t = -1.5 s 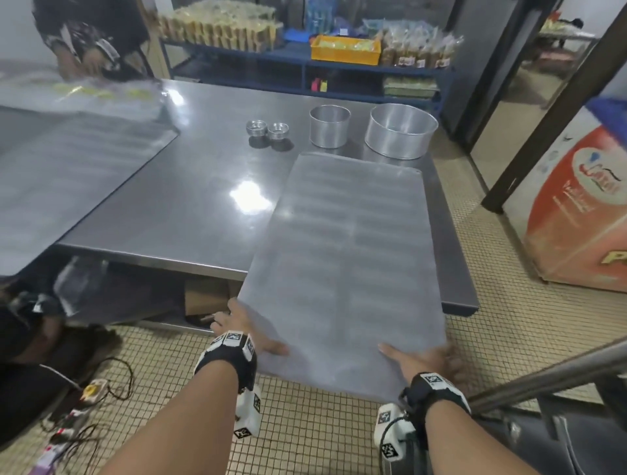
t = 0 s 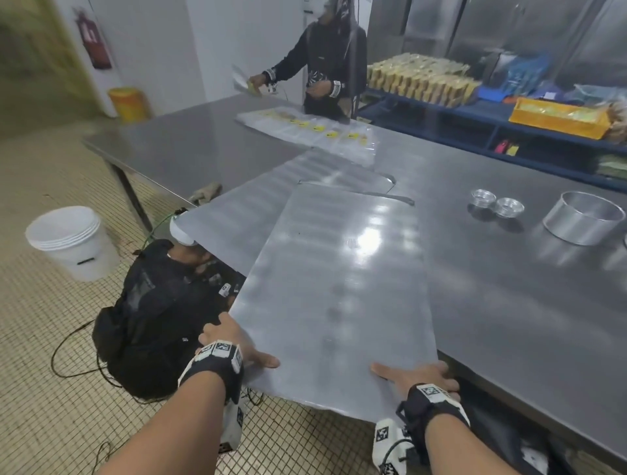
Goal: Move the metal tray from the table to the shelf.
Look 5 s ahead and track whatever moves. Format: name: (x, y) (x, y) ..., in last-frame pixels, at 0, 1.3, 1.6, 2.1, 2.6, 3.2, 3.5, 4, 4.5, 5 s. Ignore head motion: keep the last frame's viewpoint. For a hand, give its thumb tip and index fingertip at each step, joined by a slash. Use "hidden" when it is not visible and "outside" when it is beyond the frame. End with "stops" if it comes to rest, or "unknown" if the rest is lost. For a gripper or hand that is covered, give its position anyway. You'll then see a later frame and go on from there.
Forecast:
large flat metal tray: (338, 284) (283, 207) (278, 202) (276, 200) (302, 221) (341, 245) (343, 245) (340, 255) (332, 272) (327, 277)
left hand: (281, 361)/(226, 326) (231, 236)/(201, 228) unknown
right hand: (371, 367)/(437, 374) (283, 259)/(332, 279) (270, 250)/(318, 273) (270, 254)/(319, 276) (299, 277)/(349, 305) (349, 319)/(403, 349) (352, 316)/(412, 346) (350, 325)/(371, 344) (370, 319)/(384, 341) (373, 323)/(388, 351)

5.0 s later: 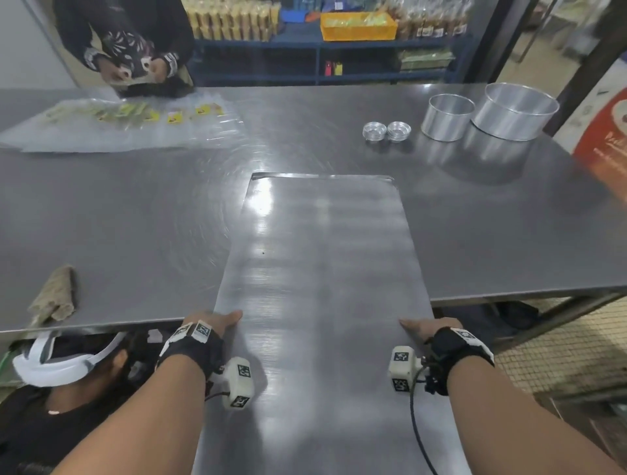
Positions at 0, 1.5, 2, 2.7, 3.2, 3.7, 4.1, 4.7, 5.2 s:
large flat metal tray: (323, 304) outside outside outside outside outside outside outside outside
left hand: (244, 307)/(226, 325) outside outside outside unknown

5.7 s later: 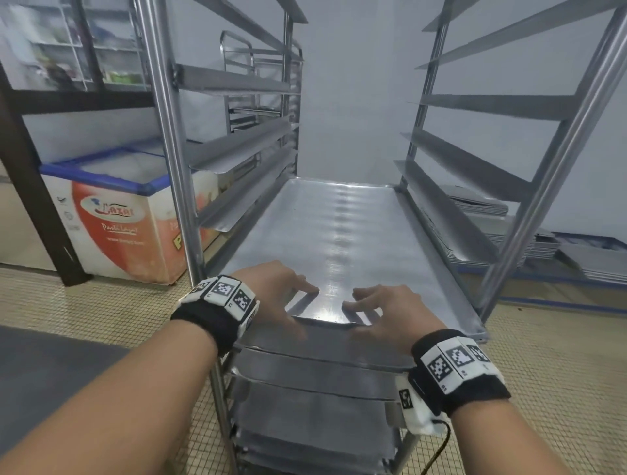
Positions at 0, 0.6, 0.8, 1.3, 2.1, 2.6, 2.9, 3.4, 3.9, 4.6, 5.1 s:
large flat metal tray: (341, 240) (344, 228) (343, 226) (345, 212) stops
tall steel tray rack: (343, 220) (343, 220) (343, 220) (343, 220) (344, 197) (350, 185) (355, 173) (364, 164) (363, 155) (355, 144) (349, 137)
left hand: (310, 338)/(320, 286) (317, 296)/(320, 259) (317, 290)/(319, 257) (280, 258)/(277, 248) (198, 170)/(185, 176) (231, 156)/(220, 162) (253, 148)/(243, 156) (283, 140)/(274, 146) (293, 134)/(285, 136) (299, 127)/(291, 128) (298, 124)/(292, 126)
right hand: (341, 333)/(342, 313) (348, 296)/(348, 283) (346, 292)/(355, 288) (387, 283)/(392, 284) (514, 213)/(527, 221) (493, 195)/(506, 199) (478, 183)/(490, 186) (467, 168)/(478, 169) (450, 157)/(458, 159) (421, 145)/(429, 146) (404, 136)/(411, 138)

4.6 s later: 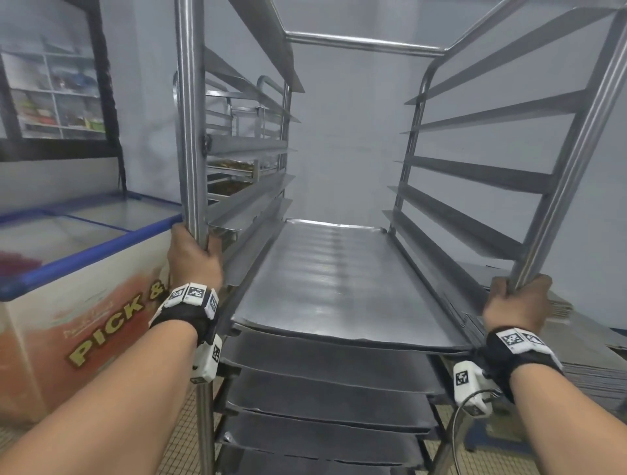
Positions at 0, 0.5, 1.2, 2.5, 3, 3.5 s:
tall steel tray rack: (348, 250) (339, 222) (332, 204) (336, 187) stops
left hand: (211, 229)/(194, 231) (237, 207)/(226, 211) (257, 192)/(251, 192) (283, 177)/(278, 178) (288, 174)/(283, 175) (288, 174)/(283, 175)
right hand: (506, 279)/(525, 284) (447, 237)/(460, 242) (411, 214)/(419, 216) (387, 194)/(392, 195) (385, 191)/(389, 192) (383, 190)/(387, 191)

